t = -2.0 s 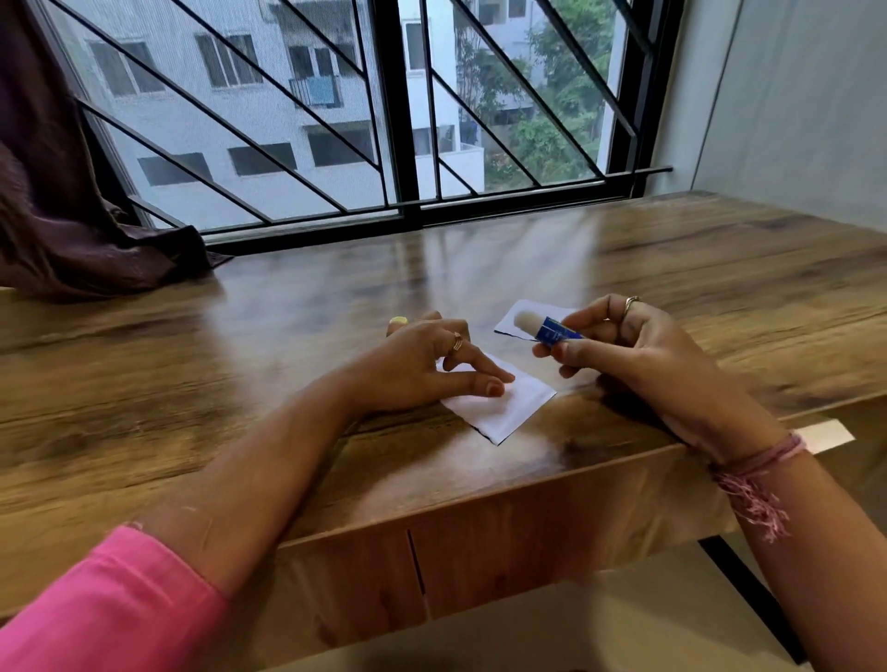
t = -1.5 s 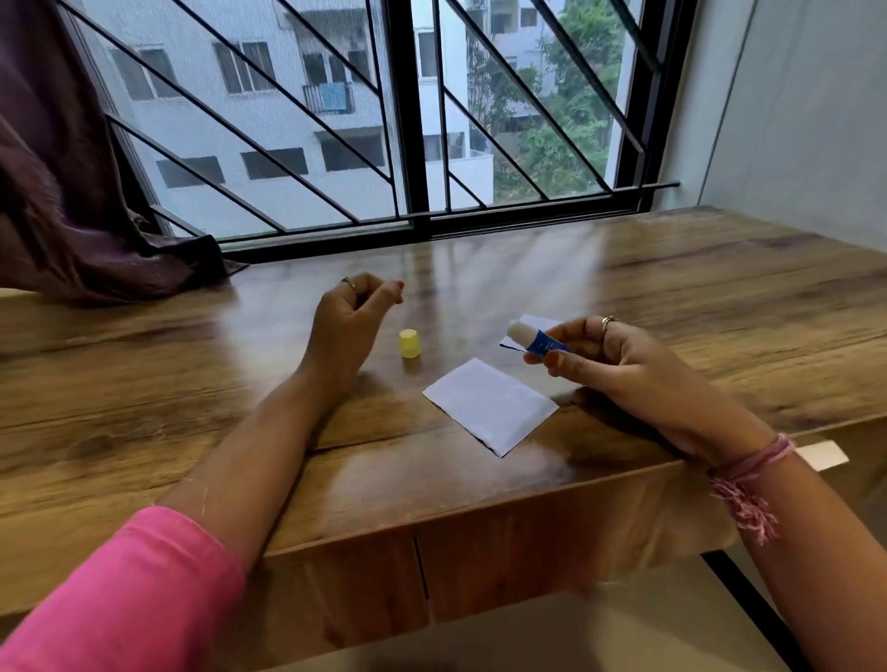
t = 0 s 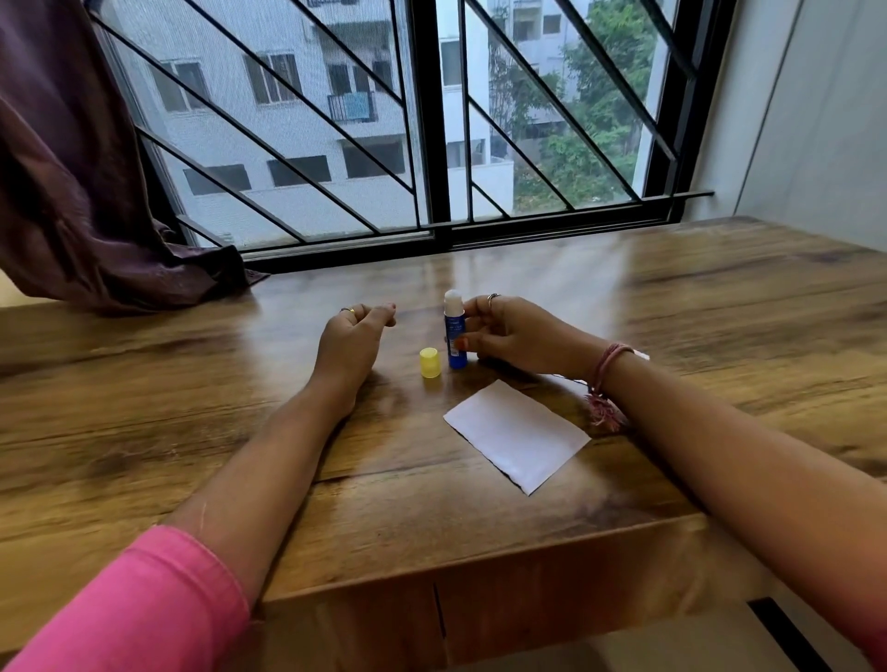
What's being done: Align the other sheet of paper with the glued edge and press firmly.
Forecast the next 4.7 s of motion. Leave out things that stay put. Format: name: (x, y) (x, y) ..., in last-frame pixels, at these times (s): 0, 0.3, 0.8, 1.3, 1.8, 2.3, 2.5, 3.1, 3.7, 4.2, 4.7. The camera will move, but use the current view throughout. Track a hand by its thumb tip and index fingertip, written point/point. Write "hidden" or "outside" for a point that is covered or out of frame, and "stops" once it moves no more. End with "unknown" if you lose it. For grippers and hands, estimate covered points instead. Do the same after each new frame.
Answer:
small white paper sheet: (516, 434) (516, 434) (516, 434) (516, 434) (522, 433) (528, 432) (529, 433) (537, 432) (555, 464) stops
small white paper sheet: (580, 366) (580, 366) (580, 366) (580, 366) (586, 366) (588, 366) (591, 368) (603, 338) (516, 390) (510, 411) (509, 419)
left hand: (388, 301)/(395, 321) (389, 299)/(396, 321) (386, 300)/(385, 321) (446, 348)/(470, 356) (468, 403)/(495, 419) (469, 395)/(517, 397) (465, 397)/(503, 412) (453, 380)/(485, 389) (455, 416)/(450, 403) (464, 415)/(450, 409) (466, 415)/(447, 408)
right hand: (462, 344)/(452, 323) (475, 336)/(462, 310) (588, 327)/(587, 310) (563, 362)/(591, 330) (564, 367)/(578, 334) (568, 371)/(572, 340) (570, 374)/(575, 346) (601, 328)/(588, 322) (532, 384)/(495, 348) (526, 399)/(496, 367) (523, 407)/(492, 372)

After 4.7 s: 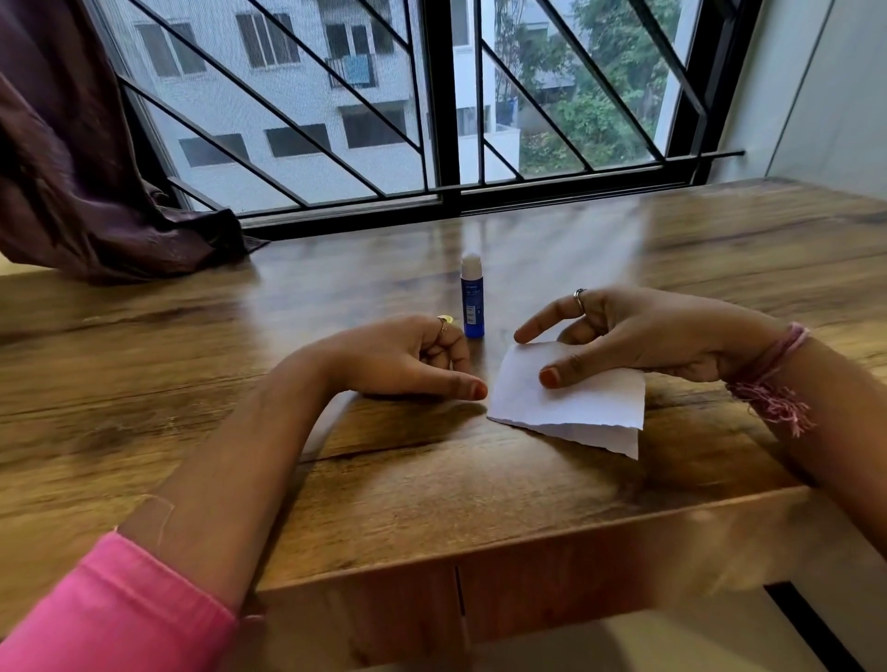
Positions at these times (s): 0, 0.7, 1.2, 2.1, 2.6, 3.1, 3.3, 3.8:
left hand: (486, 387)/(466, 380) (489, 386)/(467, 382) (489, 386)/(467, 382) (493, 390)/(467, 384) (499, 393)/(459, 382) (502, 401)/(459, 385) (504, 403)/(461, 386) (510, 403)/(462, 390)

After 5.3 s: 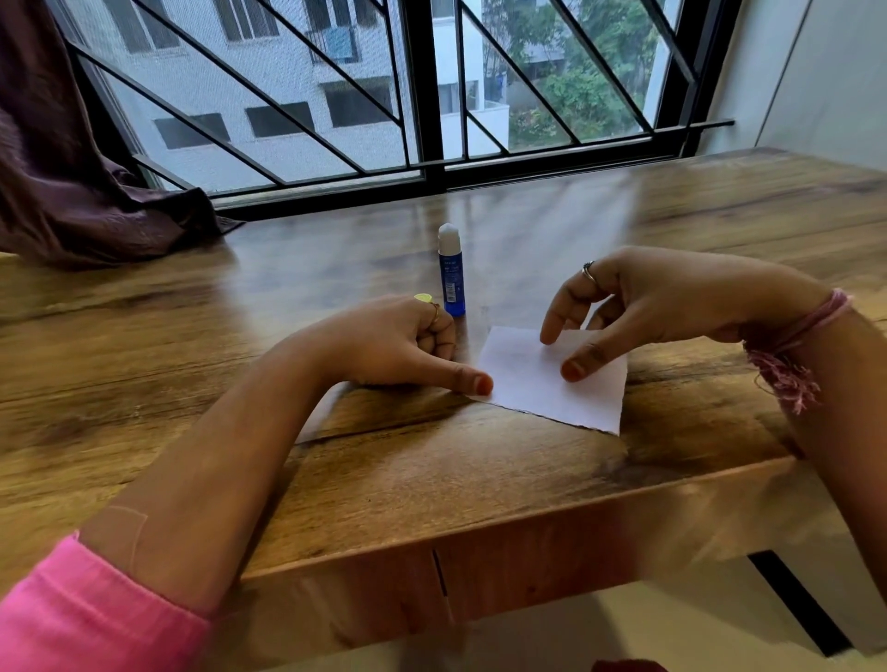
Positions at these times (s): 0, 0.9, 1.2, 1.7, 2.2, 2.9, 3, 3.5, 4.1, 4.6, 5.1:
left hand: (494, 388)/(438, 371) (495, 387)/(439, 370) (492, 389)/(438, 369) (516, 382)/(437, 362) (517, 392)/(437, 365) (515, 392)/(436, 362) (514, 391)/(435, 361) (513, 391)/(433, 360) (502, 326)/(440, 349) (641, 501)/(629, 432) (670, 514)/(628, 426)
right hand: (575, 378)/(537, 342) (562, 379)/(541, 346) (573, 386)/(540, 350) (574, 394)/(538, 352) (549, 382)/(536, 342) (546, 415)/(550, 346) (554, 418)/(560, 347) (621, 435)/(601, 352) (667, 402)/(614, 399) (670, 420)/(605, 401) (656, 411)/(602, 398)

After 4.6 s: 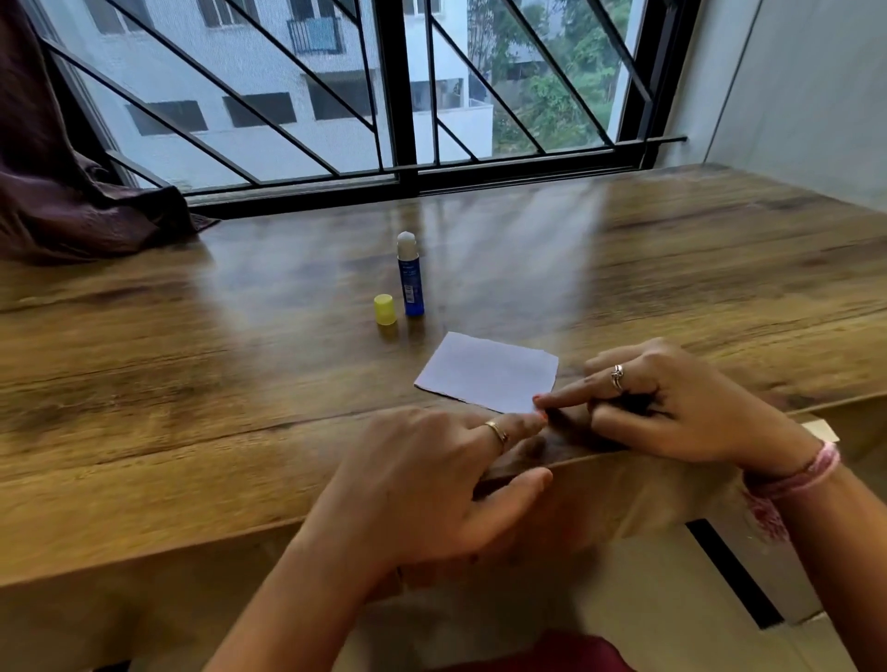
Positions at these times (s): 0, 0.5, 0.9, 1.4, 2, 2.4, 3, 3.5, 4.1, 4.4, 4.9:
small white paper sheet: (489, 373) (489, 373) (489, 373) (490, 355) (499, 366) (506, 376) (506, 376) (506, 376) (503, 356) (502, 355) (512, 376)
left hand: (547, 470)/(548, 416) (569, 480)/(548, 411) (568, 472)/(552, 405) (519, 414)/(489, 411) (502, 409)/(483, 402) (523, 461)/(527, 429) (549, 482)/(537, 439) (552, 478)/(538, 440) (523, 419)/(482, 406) (517, 422)/(479, 411) (514, 416)/(475, 391)
right hand: (579, 405)/(531, 390) (571, 398)/(530, 388) (576, 365)/(547, 353) (582, 399)/(555, 395) (592, 381)/(539, 385) (590, 413)/(528, 399) (582, 426)/(516, 419) (607, 350)/(555, 341) (609, 381)/(560, 368) (613, 355)/(564, 329) (615, 397)/(561, 396)

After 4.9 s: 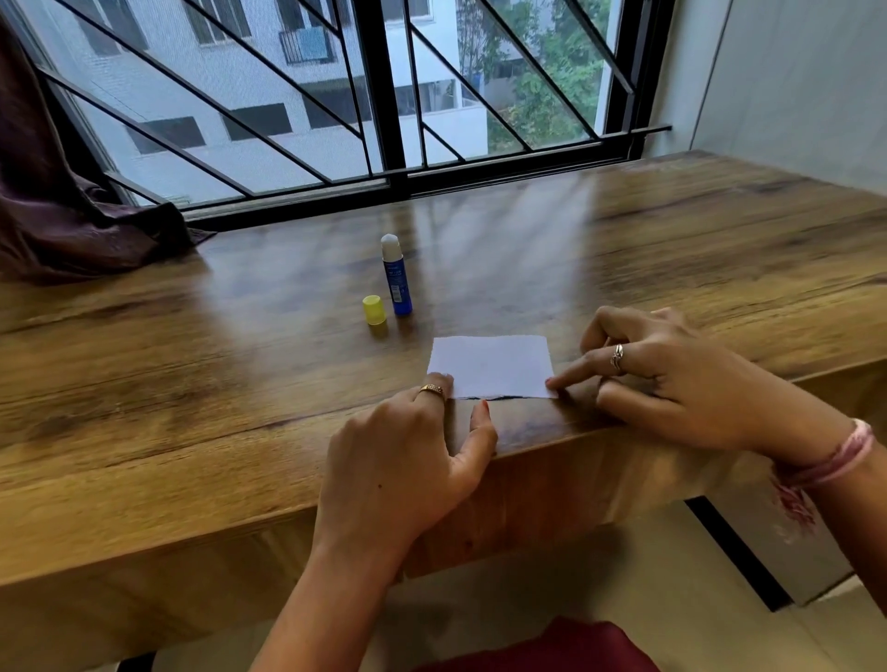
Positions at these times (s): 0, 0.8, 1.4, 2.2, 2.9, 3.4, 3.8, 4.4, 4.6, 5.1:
small white paper sheet: (491, 366) (477, 380) (477, 380) (510, 360) (497, 370) stops
left hand: (494, 404)/(460, 383) (552, 478)/(535, 400) (551, 470)/(538, 402) (518, 419)/(487, 371) (549, 476)/(520, 399) (546, 480)/(521, 405) (544, 467)/(526, 404) (539, 467)/(528, 401) (540, 472)/(527, 403) (536, 462)/(523, 404)
right hand: (589, 381)/(541, 383) (593, 392)/(526, 382) (569, 338)/(528, 351) (594, 391)/(534, 389) (590, 411)/(519, 409) (584, 404)/(514, 399) (573, 369)/(513, 385) (590, 308)/(541, 328) (589, 308)/(547, 326) (577, 345)/(537, 344)

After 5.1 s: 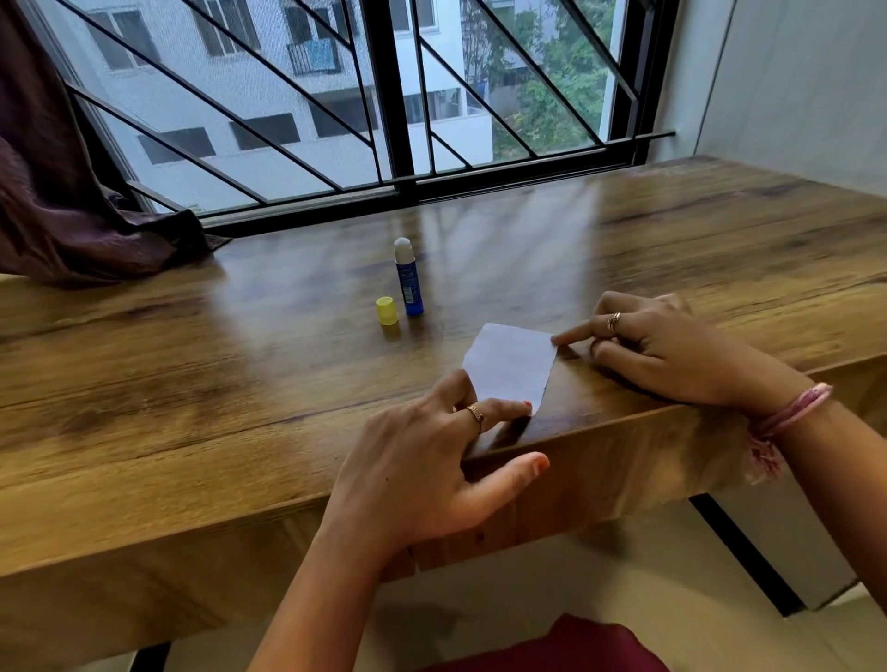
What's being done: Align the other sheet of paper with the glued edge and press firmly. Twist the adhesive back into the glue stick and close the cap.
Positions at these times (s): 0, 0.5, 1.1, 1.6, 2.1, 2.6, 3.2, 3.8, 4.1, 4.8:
small white paper sheet: (507, 369) (510, 362) (504, 362) (504, 362) (504, 362) (498, 362) (519, 303) (509, 298) (509, 298) hidden
left hand: (546, 451)/(532, 398) (510, 398)/(464, 368) (447, 345)/(455, 310) (452, 348)/(466, 319) (453, 348)/(465, 318) (402, 331)/(394, 325) (381, 331)/(371, 324) (405, 296)/(369, 278) (438, 265)/(390, 254) (429, 271)/(410, 263)
right hand: (584, 343)/(545, 342) (601, 383)/(544, 389) (521, 326)/(490, 298) (508, 345)/(483, 311) (535, 354)/(531, 314) (545, 369)/(523, 367) (533, 321)/(515, 310) (513, 272)/(493, 261) (484, 259)/(467, 263) (449, 288)/(442, 274)

